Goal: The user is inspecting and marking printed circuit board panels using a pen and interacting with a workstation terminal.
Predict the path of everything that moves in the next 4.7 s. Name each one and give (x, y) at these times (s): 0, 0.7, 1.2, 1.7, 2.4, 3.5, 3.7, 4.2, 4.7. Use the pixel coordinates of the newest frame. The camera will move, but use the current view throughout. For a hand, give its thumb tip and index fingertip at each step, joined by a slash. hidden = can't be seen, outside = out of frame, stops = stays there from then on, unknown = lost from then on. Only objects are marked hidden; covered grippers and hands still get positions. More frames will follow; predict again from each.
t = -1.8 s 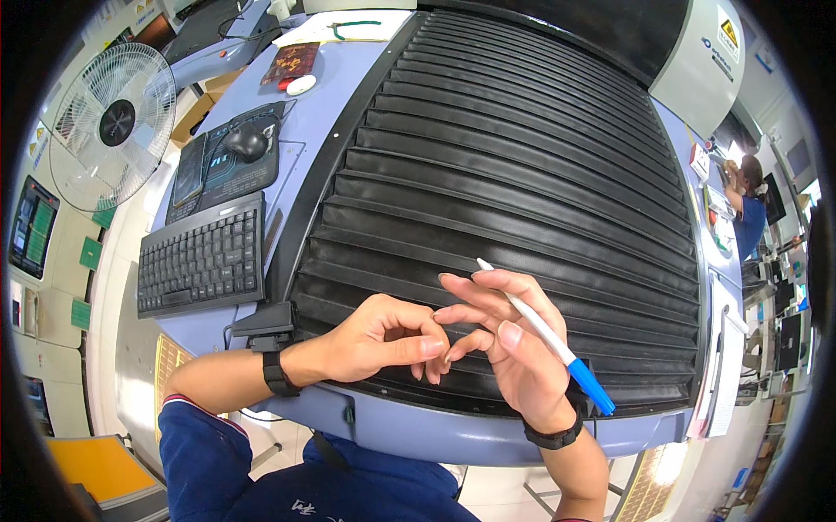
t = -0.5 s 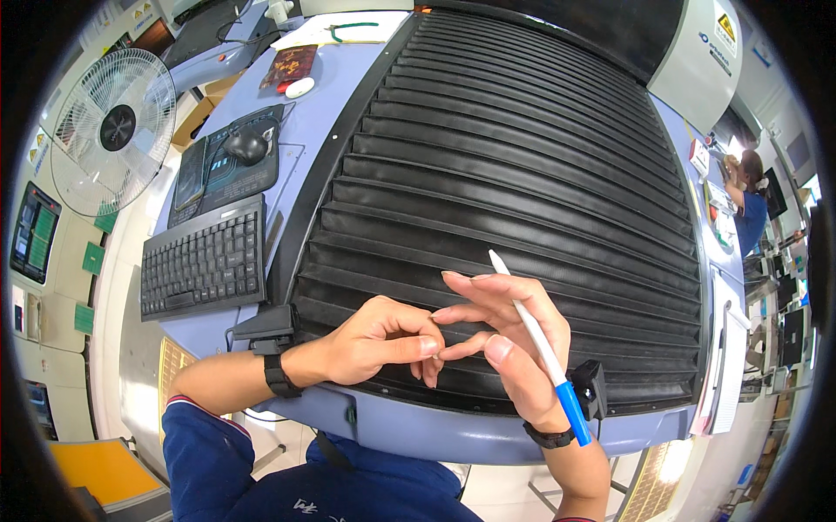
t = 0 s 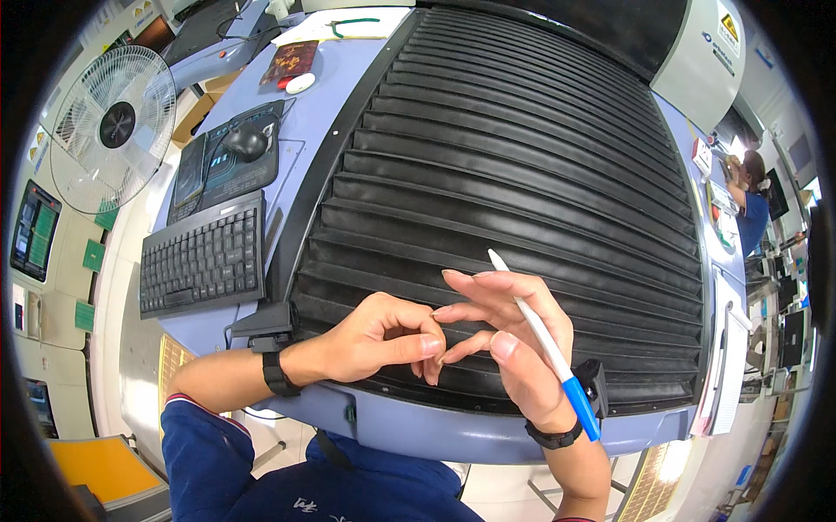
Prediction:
white pen with blue cap: (547, 343) (555, 324) (554, 325) (546, 338) (552, 262) (490, 284) (498, 287) (555, 288) (546, 290)
copper circuit board panel: hidden hidden (504, 24) (504, 24) (468, 156) (469, 157) (489, 161) (507, 172) (507, 172)
left hand: (437, 343)/(437, 364) (435, 346)/(435, 360) (437, 345)/(438, 357) (391, 236)/(396, 239) (329, 169)/(330, 129) (364, 242)/(344, 194) (288, 264)/(261, 217) (262, 252)/(282, 239) (432, 303)/(443, 312)
right hand: (493, 339)/(479, 271) (506, 316)/(479, 265) (508, 319)/(476, 266) (486, 355)/(489, 281) (532, 246)/(548, 211) (457, 279)/(488, 242) (467, 280)/(502, 249) (500, 258)/(485, 212) (520, 267)/(474, 240)

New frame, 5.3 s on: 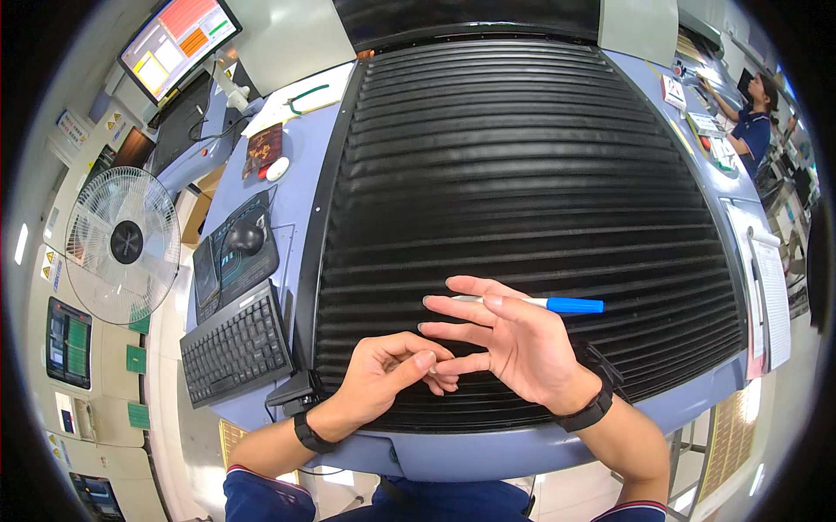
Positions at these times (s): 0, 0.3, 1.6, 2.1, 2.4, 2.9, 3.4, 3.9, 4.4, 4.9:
white pen with blue cap: (528, 303) hidden (530, 305) (529, 309) (526, 315) (528, 322) (520, 329) (482, 327) (501, 299) (497, 290)
left hand: (426, 352)/(447, 355) (428, 352)/(447, 354) (423, 352)/(445, 354) (425, 357)/(445, 357) (428, 360)/(445, 359) (434, 369)/(457, 366) (429, 369)/(444, 357) (430, 364)/(433, 359) (434, 379)/(445, 370) (417, 361)/(423, 351)

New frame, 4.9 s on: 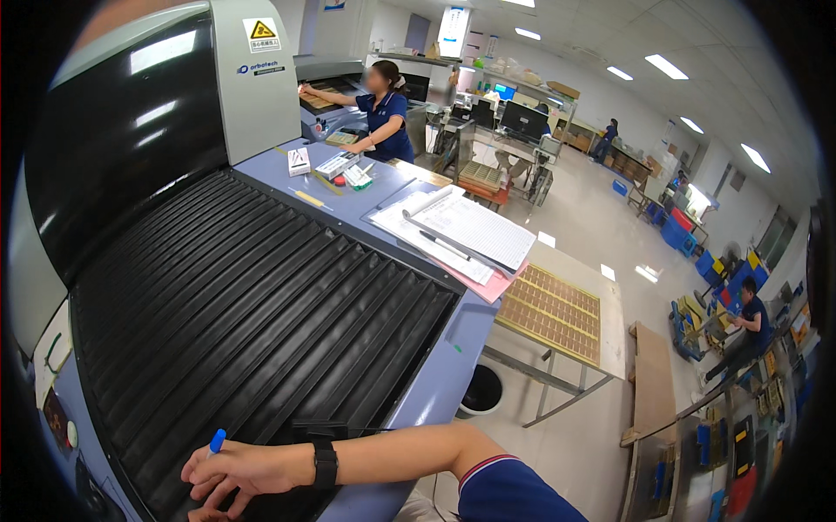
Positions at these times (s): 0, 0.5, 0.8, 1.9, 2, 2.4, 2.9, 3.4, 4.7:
white pen with blue cap: (216, 445) (213, 444) (216, 449) (222, 438) (226, 441) (230, 441) (237, 377) (273, 302) outside
copper circuit board panel: hidden hidden hidden hidden hidden hidden hidden (60, 394) outside
left hand: (224, 520)/(221, 512) outside/(223, 510) outside/(228, 513) (211, 508)/(205, 497) (227, 510)/(219, 499) (244, 510)/(233, 504) (214, 492)/(206, 493) (176, 483)/(170, 485) outside
right hand: (192, 469)/(188, 477) (193, 469)/(189, 476) (197, 476)/(191, 482) (197, 458)/(190, 456) (202, 461)/(194, 460) (206, 468)/(195, 469) (207, 397)/(198, 390) (233, 333)/(224, 309) outside/(260, 501)

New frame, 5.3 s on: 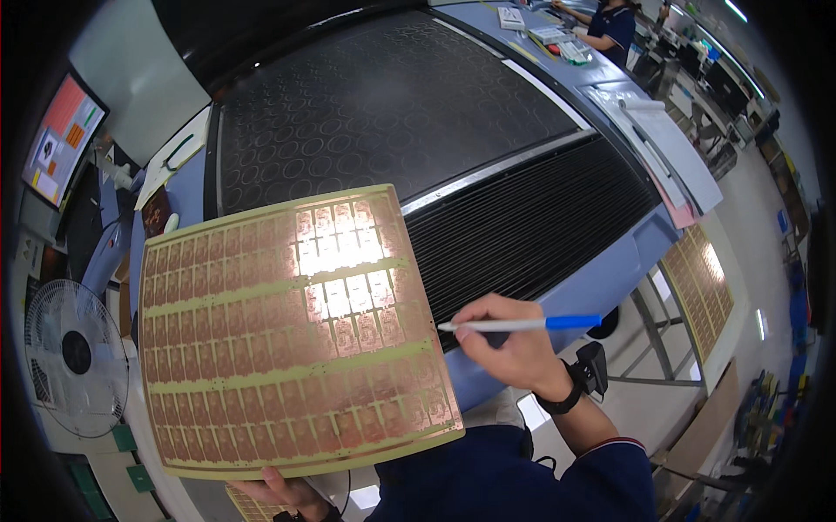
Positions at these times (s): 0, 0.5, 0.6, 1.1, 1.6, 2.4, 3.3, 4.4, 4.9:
white pen with blue cap: (519, 324) (514, 346) (513, 350) (521, 361) (564, 314) hidden hidden (690, 343) (686, 353)
copper circuit board panel: (290, 337) (291, 336) (291, 335) (290, 336) (159, 447) outside outside hidden hidden
left hand: (264, 470)/(215, 447) (257, 471)/(209, 450) (258, 470)/(209, 450) (260, 469)/(213, 449) outside outside (323, 493)/(298, 493) (285, 453)/(267, 446) (243, 477)/(231, 477)
right hand: (462, 327)/(460, 318) (458, 349)/(458, 344) (456, 354)/(457, 350) (460, 365)/(465, 362) (530, 317)/(526, 307) (651, 303)/(644, 296) (657, 290)/(652, 288) (690, 322)/(681, 323) (682, 336)/(675, 334)

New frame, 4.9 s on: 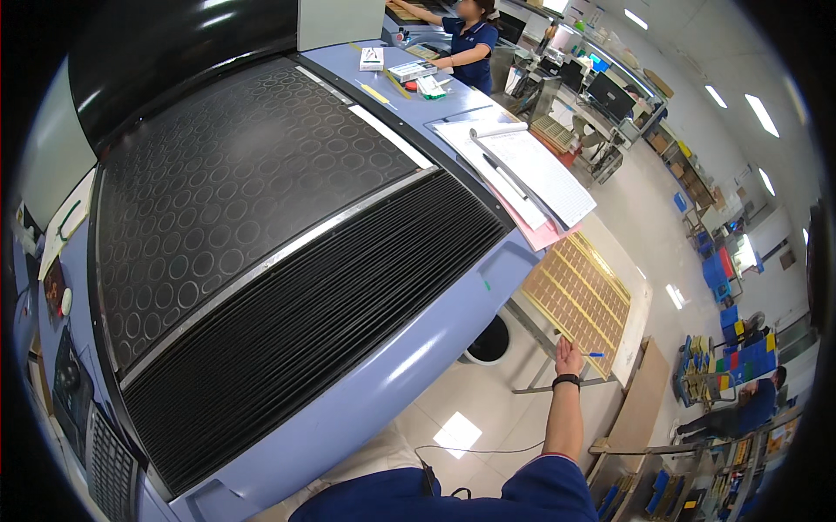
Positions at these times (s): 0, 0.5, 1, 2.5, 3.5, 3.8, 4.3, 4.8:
white pen with blue cap: (585, 352) (639, 332) (677, 422) (602, 280) (205, 281) (202, 322) (193, 361) (190, 364)
copper circuit board panel: (579, 298) (611, 286) (680, 203) (356, 89) (150, 164) (153, 235) (151, 254) (133, 249)
left hand: outside (120, 513)/(120, 504) (126, 507)/(129, 498) (145, 519)/(144, 510) (141, 511)/(143, 503) (140, 514)/(141, 506) (128, 519)/(122, 514) (161, 386)/(151, 369)
right hand: (576, 339)/(568, 339) (622, 313)/(623, 315) (688, 366)/(688, 352) (555, 211)/(549, 179) (191, 285)/(176, 248) (184, 333)/(183, 291) (180, 380)/(177, 329) (169, 360)/(154, 335)

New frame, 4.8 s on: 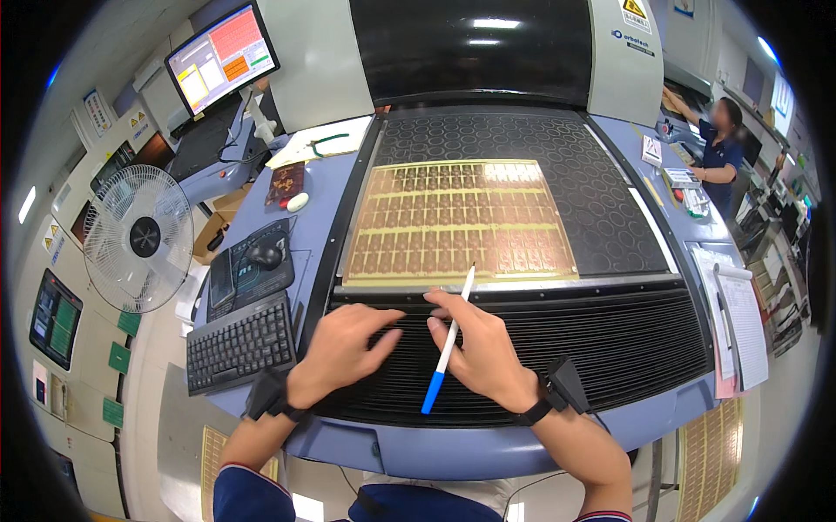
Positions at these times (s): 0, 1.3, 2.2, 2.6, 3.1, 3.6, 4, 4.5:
white pen with blue cap: (451, 339) (434, 361) (427, 347) (392, 404) (395, 399) (430, 423) (424, 420) (495, 355)
left hand: (395, 334)/(397, 317) (411, 370)/(414, 360) (399, 373)/(404, 348) (410, 418)/(401, 389) (394, 437)/(394, 419) (417, 444)/(410, 425) (410, 445)/(400, 424) (402, 457)/(391, 433)
right hand: (433, 324)/(432, 297) (413, 360)/(412, 342) (419, 340)/(429, 292) (407, 398)/(389, 359) (378, 410)/(378, 385) (417, 432)/(407, 409) (424, 403)/(417, 376) (472, 353)/(462, 332)

